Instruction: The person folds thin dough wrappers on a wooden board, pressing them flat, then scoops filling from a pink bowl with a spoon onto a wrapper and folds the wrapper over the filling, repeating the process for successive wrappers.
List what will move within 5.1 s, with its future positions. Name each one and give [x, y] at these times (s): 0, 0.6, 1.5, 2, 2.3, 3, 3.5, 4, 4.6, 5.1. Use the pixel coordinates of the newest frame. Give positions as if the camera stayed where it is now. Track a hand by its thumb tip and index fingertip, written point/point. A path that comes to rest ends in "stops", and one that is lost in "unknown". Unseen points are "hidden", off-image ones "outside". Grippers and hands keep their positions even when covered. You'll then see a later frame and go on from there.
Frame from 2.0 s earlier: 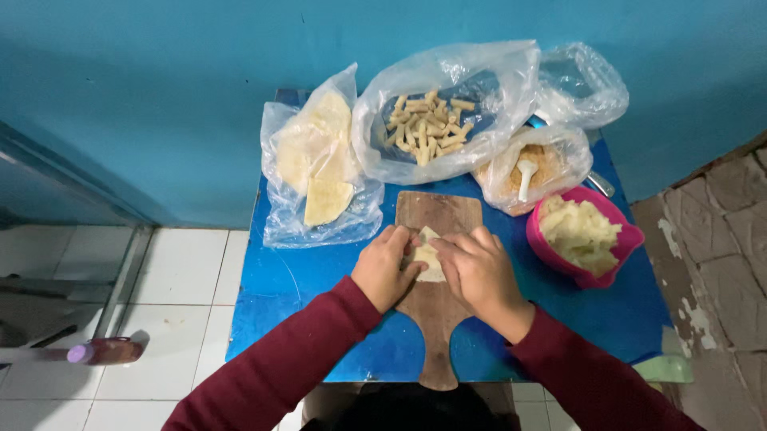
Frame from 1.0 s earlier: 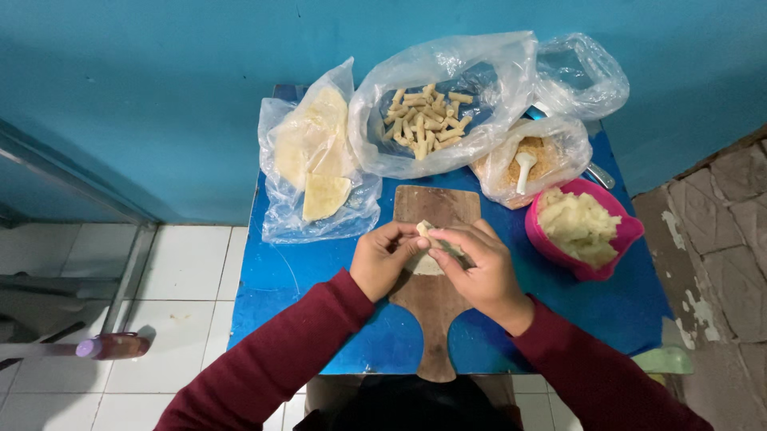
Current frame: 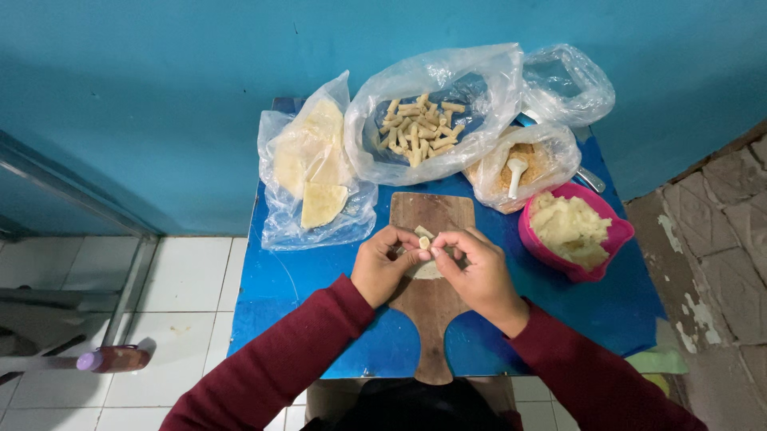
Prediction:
small rolled dough wrapper: [424, 242] [424, 239] [423, 244] [417, 142] hidden hidden hidden hidden hidden hidden
white plastic spoon: [515, 172] [515, 172] [515, 172] [515, 172] [515, 172] [537, 160] [549, 162] [543, 167] stops
thin pale dough wrapper: [427, 268] [427, 268] [427, 268] [427, 268] [427, 268] [427, 268] [427, 268] [427, 268] [427, 268] [426, 252]
left hand: [425, 254]/[418, 245] [427, 254]/[418, 247] [429, 256]/[422, 243] [444, 140]/[424, 128] [428, 189]/[425, 172] [417, 259]/[402, 246] [413, 261]/[399, 251] [412, 269]/[399, 257] [412, 269]/[402, 263] [415, 261]/[404, 258]
right hand: [434, 252]/[437, 242] [437, 250]/[437, 236] [506, 250]/[505, 247] [556, 163]/[553, 148] [515, 193]/[506, 180] [557, 136]/[546, 135] [588, 140]/[576, 140] [576, 148]/[566, 150] [579, 147]/[567, 149] [582, 152]/[570, 151]

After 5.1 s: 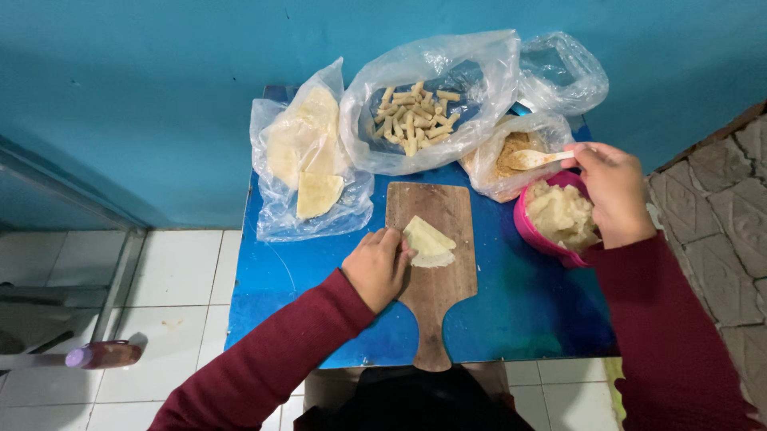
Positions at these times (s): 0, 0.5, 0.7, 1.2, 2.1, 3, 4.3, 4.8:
white plastic spoon: [536, 158] [475, 222] [452, 240] [442, 249] [512, 155] stops
left hand: [412, 251]/[400, 248] [409, 259]/[400, 241] [410, 258]/[404, 237] [410, 257]/[407, 232] [418, 255]/[422, 236] [416, 259]/[421, 252] [416, 242]/[418, 242] [412, 241]/[416, 240]
right hand: [576, 140]/[564, 140] [524, 210]/[510, 214] [490, 229]/[479, 228] [465, 276]/[453, 266] [450, 259]/[465, 254] [445, 252]/[443, 240] [434, 242]/[433, 241] [431, 242]/[431, 239]

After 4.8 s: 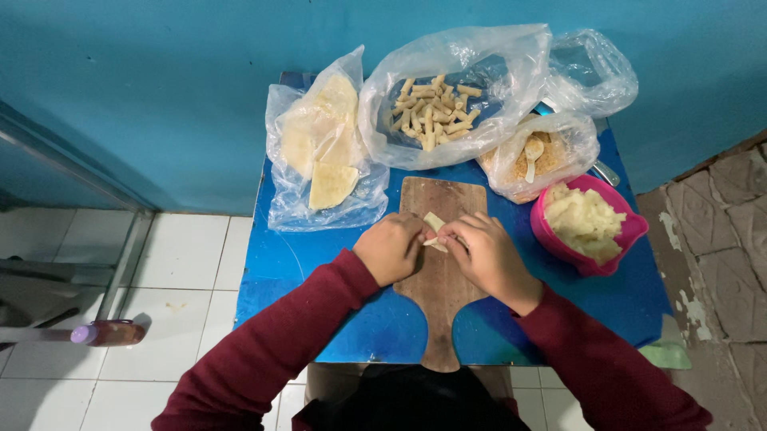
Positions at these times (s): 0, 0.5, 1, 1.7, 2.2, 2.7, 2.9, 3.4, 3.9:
thin pale dough wrapper: [434, 235] [435, 236] [433, 236] [434, 234] [436, 236] [433, 229] [433, 229] [430, 214] [447, 205]
left hand: [424, 238]/[427, 237] [435, 248]/[425, 236] [430, 245]/[425, 235] [425, 236]/[422, 236] [428, 241]/[425, 231] [423, 233]/[422, 229] [424, 234]/[421, 228] [422, 231]/[424, 211] [423, 232]/[420, 218]
right hand: [443, 240]/[444, 237] [442, 240]/[444, 236] [441, 241]/[443, 237] [441, 239]/[445, 235] [440, 244]/[445, 235] [439, 232]/[441, 229] [438, 234]/[440, 230] [445, 230]/[432, 215] [454, 203]/[448, 187]

